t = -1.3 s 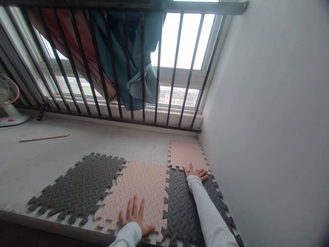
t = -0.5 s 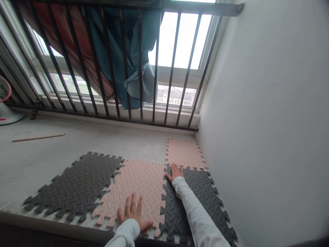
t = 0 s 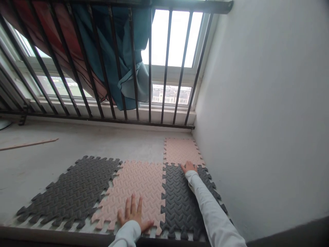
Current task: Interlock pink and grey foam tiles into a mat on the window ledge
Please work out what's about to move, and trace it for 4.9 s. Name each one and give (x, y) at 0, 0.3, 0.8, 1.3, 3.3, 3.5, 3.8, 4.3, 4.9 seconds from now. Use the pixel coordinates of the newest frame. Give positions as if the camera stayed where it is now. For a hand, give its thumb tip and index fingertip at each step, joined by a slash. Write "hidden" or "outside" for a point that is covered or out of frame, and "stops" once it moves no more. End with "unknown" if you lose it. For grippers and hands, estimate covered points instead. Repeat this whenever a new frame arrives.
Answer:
grey foam tile: (73, 189) (73, 189) (73, 189) (73, 189) (83, 170) (115, 155) (141, 150) (149, 148) (147, 144)
right hand: (182, 166)/(190, 163) (188, 170)/(199, 165) (166, 169)/(171, 161) (162, 174)/(169, 165) (193, 190)/(198, 182) stops

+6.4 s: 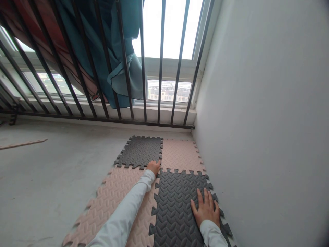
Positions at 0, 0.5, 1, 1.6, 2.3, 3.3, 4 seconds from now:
left hand: (158, 166)/(160, 162) (159, 168)/(160, 165) (162, 171)/(159, 162) (149, 170)/(144, 163) (128, 171)/(125, 164) (128, 176)/(124, 166) (128, 177)/(124, 166)
right hand: (192, 200)/(198, 190) (192, 201)/(198, 190) (192, 200)/(198, 190) (192, 199)/(198, 190) (193, 201)/(199, 190) (155, 150)/(161, 145) (157, 143)/(162, 139)

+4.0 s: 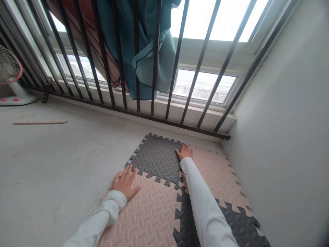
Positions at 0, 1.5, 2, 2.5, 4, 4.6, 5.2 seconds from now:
pink foam tile: (144, 211) (144, 211) (144, 211) (144, 211) (134, 215) (132, 224) (129, 225)
grey foam tile: (218, 226) (218, 226) (218, 226) (218, 226) (218, 226) outside outside
right hand: (177, 148)/(183, 145) (142, 201)/(153, 180) outside unknown

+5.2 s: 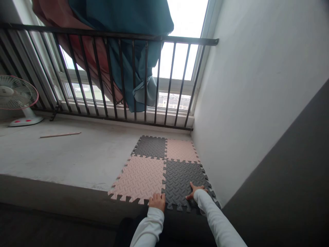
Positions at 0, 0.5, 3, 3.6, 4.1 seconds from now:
pink foam tile: (141, 178) (141, 177) (73, 168) (114, 183) (114, 183)
left hand: (162, 195)/(163, 197) (157, 195)/(160, 193) (63, 222)/(65, 211) (126, 212)/(128, 212) (128, 213)/(130, 209)
right hand: (185, 199)/(192, 182) (186, 199)/(193, 183) (145, 189)/(148, 186) (193, 197)/(199, 190) (193, 197)/(200, 189)

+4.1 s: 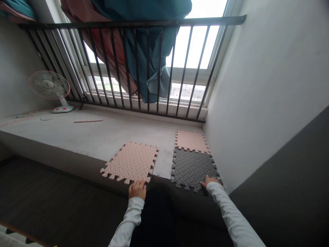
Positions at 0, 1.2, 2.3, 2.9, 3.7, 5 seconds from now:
pink foam tile: (191, 141) (191, 141) (196, 131) (138, 148) (134, 154) (132, 155)
left hand: (143, 185)/(145, 183) (163, 159)/(164, 156) (188, 131)/(188, 130) (117, 150)/(117, 147) (140, 174)/(140, 173) (141, 174)/(141, 172)
right hand: (201, 182)/(208, 176) (202, 186)/(205, 172) (201, 188)/(205, 173) (203, 184)/(205, 171) (203, 183)/(206, 171) (221, 187)/(224, 195)

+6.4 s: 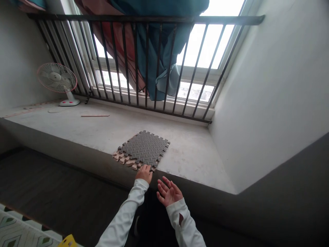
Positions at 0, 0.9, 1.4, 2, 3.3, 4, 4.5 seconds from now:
grey foam tile: (144, 149) (143, 149) (141, 149) (141, 149) (139, 148) (131, 148) (127, 147)
left hand: (150, 172)/(150, 167) (150, 170)/(149, 169) (150, 168)/(149, 167) (151, 173)/(149, 166) (138, 162)/(138, 166) unknown

